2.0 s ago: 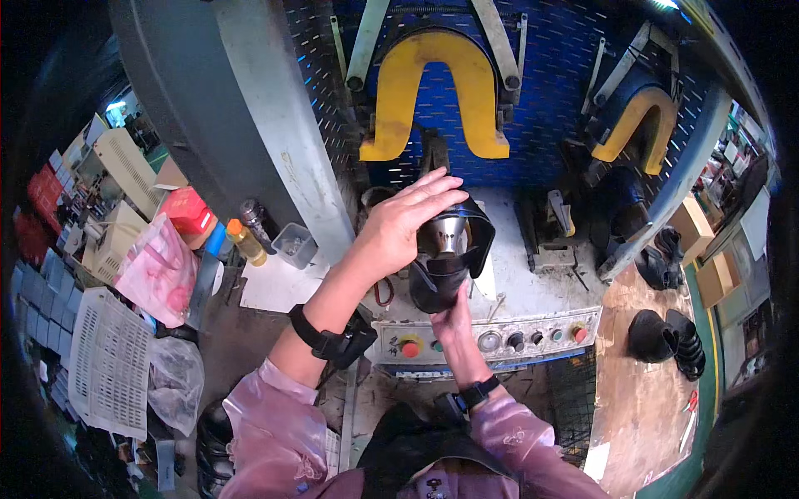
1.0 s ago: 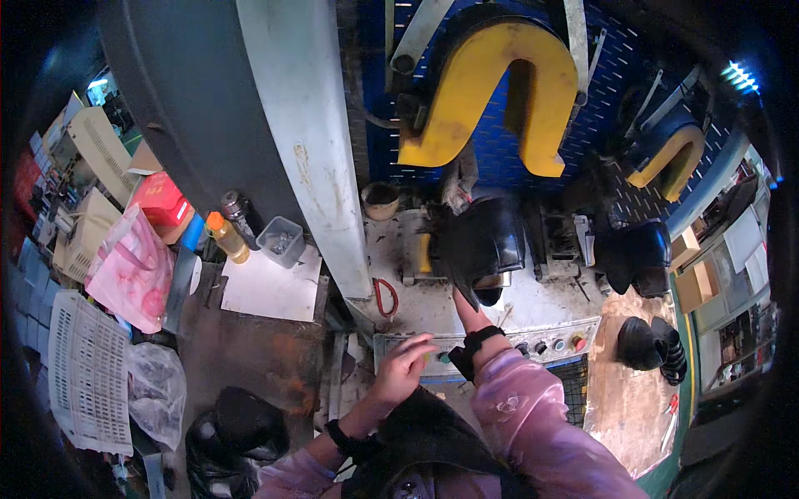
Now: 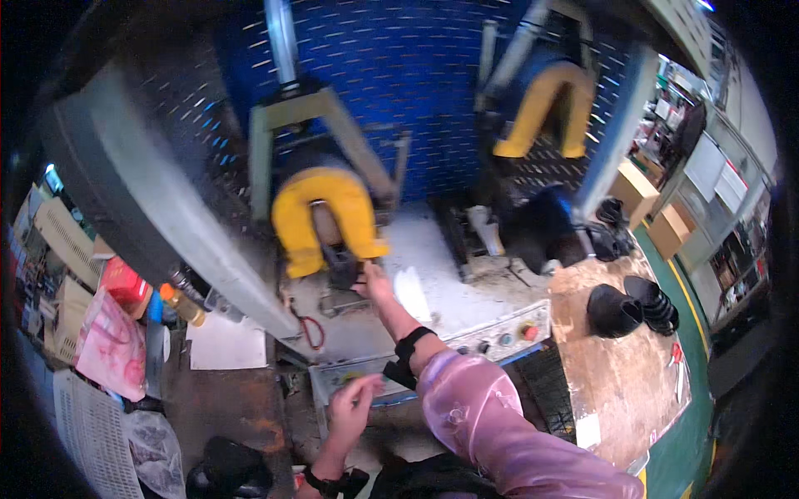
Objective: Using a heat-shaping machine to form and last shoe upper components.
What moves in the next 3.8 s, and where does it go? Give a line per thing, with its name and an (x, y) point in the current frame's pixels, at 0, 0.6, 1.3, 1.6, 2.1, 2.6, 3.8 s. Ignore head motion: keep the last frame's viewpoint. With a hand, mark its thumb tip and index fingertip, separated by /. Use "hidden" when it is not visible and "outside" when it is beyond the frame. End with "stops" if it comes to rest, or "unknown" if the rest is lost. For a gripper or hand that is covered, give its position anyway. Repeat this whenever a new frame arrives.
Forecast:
black leather shoe upper: (544, 228) (622, 279) (682, 317) (691, 313) hidden hidden hidden
black leather shoe upper: (235, 465) (235, 465) (235, 465) (235, 465) (235, 465) (235, 465) (416, 372)
nested stack of black shoe uppers: (612, 311) (612, 311) (612, 311) (612, 311) (631, 312) (637, 310) (619, 306)
left hand: (378, 386)/(385, 378) (559, 289)/(574, 260) (639, 360)/(641, 347) (647, 346)/(654, 335) (624, 341)/(634, 324) (358, 453)/(356, 440) (422, 452)/(414, 438)
right hand: (370, 261)/(364, 271) (615, 326)/(604, 324) (649, 350)/(645, 341) (660, 356)/(663, 347) (653, 310)/(658, 303) (650, 297)/(655, 290) (442, 441)/(446, 425)

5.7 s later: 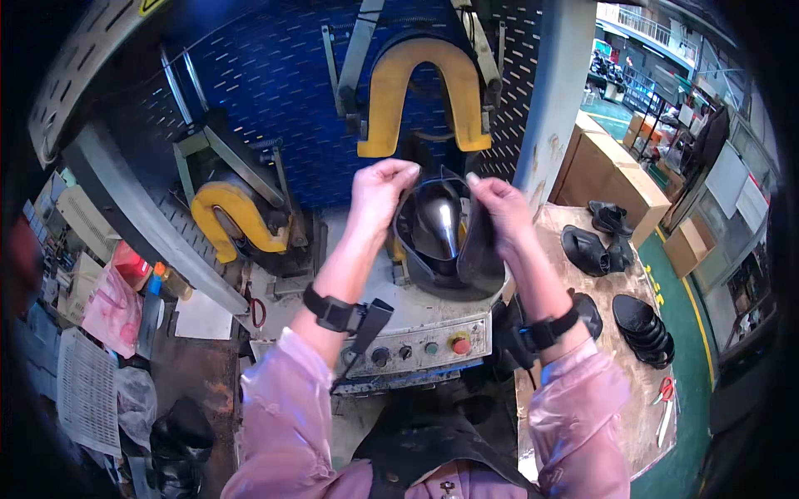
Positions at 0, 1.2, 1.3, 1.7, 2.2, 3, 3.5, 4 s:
black leather shoe upper: (447, 243) (443, 234) (434, 230) (486, 223) (492, 213) (426, 231) stops
nested stack of black shoe uppers: (584, 316) (584, 316) (584, 316) (584, 316) (584, 316) (584, 316) (529, 334) (535, 332)
left hand: (416, 171)/(420, 172) (453, 243)/(469, 213) (446, 269)/(464, 234) (358, 362)/(381, 364) (379, 381)/(400, 388) (411, 411)/(422, 418) (486, 367)/(474, 363) (497, 353)/(488, 349)
right hand: (472, 179)/(472, 194) (457, 256)/(442, 267) (465, 257)/(455, 263) (468, 270)/(466, 273) (461, 211)/(460, 212) (460, 253)/(452, 257) (583, 370)/(584, 371) (577, 354)/(594, 350)

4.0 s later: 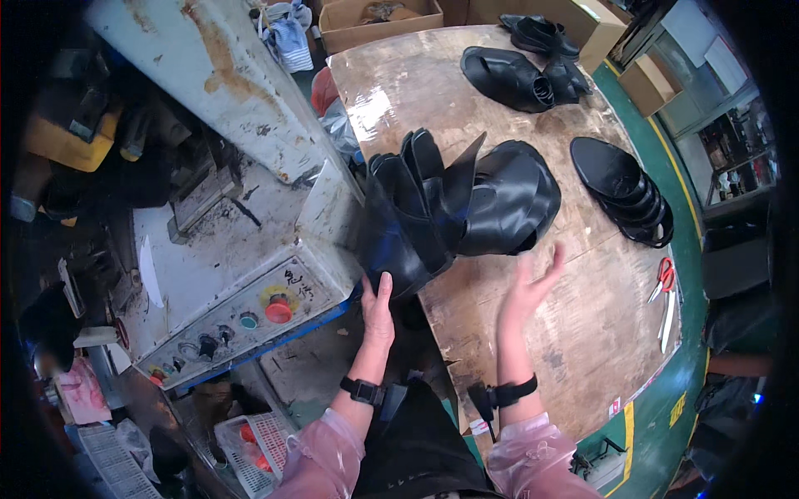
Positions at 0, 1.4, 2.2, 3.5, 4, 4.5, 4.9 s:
nested stack of black shoe uppers: (462, 206) (583, 293) (559, 288) stops
small bunch of black shoe uppers: hidden hidden (410, 282) (417, 282) (421, 302) (412, 322) (418, 318)
left hand: (384, 276)/(378, 263) (540, 303)/(529, 283) (389, 322)/(392, 317) (409, 268)/(405, 269) (417, 302)/(411, 300) (423, 293)/(423, 298) (416, 313)/(415, 311)
right hand: (523, 257)/(553, 244) (596, 301)/(607, 293) (397, 389)/(396, 379) (419, 291)/(427, 289) (425, 302)/(434, 300) (422, 325)/(430, 314) (438, 317)/(438, 314)

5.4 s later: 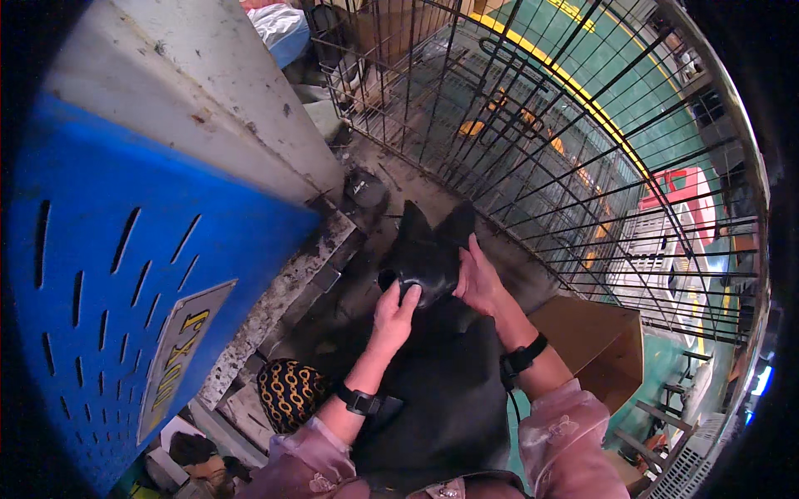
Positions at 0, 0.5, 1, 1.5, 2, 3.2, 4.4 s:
small bunch of black shoe uppers: (428, 256) (408, 269) (394, 256) (437, 270) (424, 252) hidden hidden
left hand: (414, 287)/(413, 280) (363, 272)/(367, 262) (354, 263)/(357, 255) (411, 326)/(419, 320) (416, 286)/(411, 278) unknown
right hand: (461, 242)/(439, 249) (440, 272)/(436, 267) (463, 247)/(454, 246) (467, 284)/(450, 285) (437, 269)/(437, 263) unknown

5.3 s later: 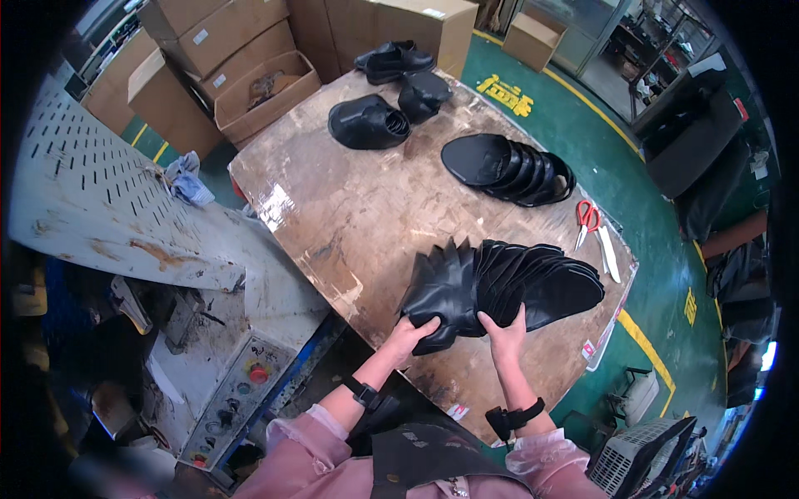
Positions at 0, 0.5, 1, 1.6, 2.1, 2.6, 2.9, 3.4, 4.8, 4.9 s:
black leather shoe upper: hidden hidden hidden hidden hidden hidden (110, 364) (110, 364) (420, 347) (417, 339)
black leather shoe upper: hidden hidden hidden hidden outside outside outside outside (458, 443) (459, 452)
nested stack of black shoe uppers: (506, 289) (496, 286) (549, 307) (542, 318) (535, 323) stops
left hand: (440, 322)/(441, 311) (420, 321)/(420, 317) (491, 320)/(487, 305) (502, 309)/(490, 314) (366, 415)/(370, 412) outside outside outside (383, 381)/(385, 359) (382, 371)/(384, 349)
right hand: (479, 314)/(512, 297) (475, 308)/(479, 288) (536, 335)/(550, 319) (541, 331)/(545, 324) (450, 299)/(445, 295) (277, 445)/(278, 434) outside outside/(233, 496) (431, 428)/(442, 412) (442, 427)/(453, 409)

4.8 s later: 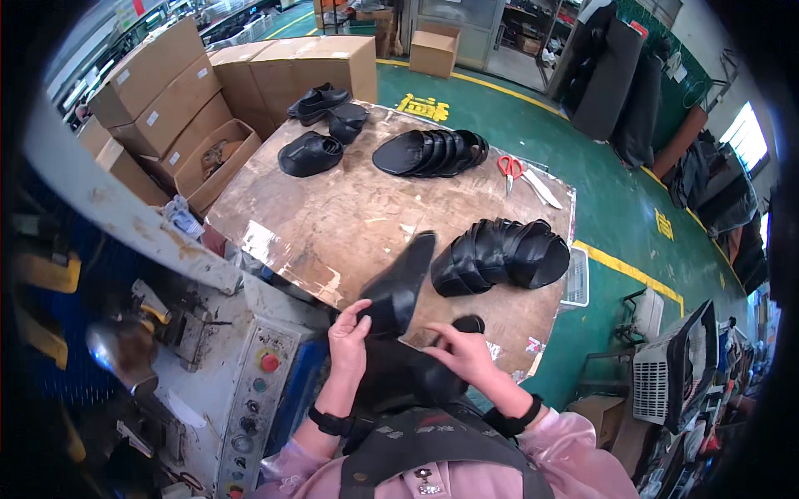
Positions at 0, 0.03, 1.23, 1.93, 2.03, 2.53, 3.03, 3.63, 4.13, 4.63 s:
black leather shoe upper: (397, 289) (394, 287) (450, 276) hidden hidden hidden hidden hidden hidden hidden
black leather shoe upper: (457, 349) (464, 361) (490, 323) (308, 393) (266, 412) (141, 362) (153, 376) (147, 323) (213, 290) (163, 268)
left hand: (374, 321)/(370, 301) (372, 316)/(367, 296) (427, 277)/(423, 266) (301, 423)/(297, 412) (257, 445)/(248, 432) (105, 328)/(109, 325) (74, 330)/(99, 310) (109, 383)/(110, 325) (189, 440)/(192, 410) outside
right hand: (430, 351)/(433, 330) (440, 348)/(442, 325) (474, 289)/(475, 282) (329, 400)/(325, 393) (287, 409)/(284, 401) (126, 285)/(135, 293) (184, 324)/(183, 328) (200, 303)/(199, 315) (231, 299)/(230, 301) (183, 277)/(180, 280)

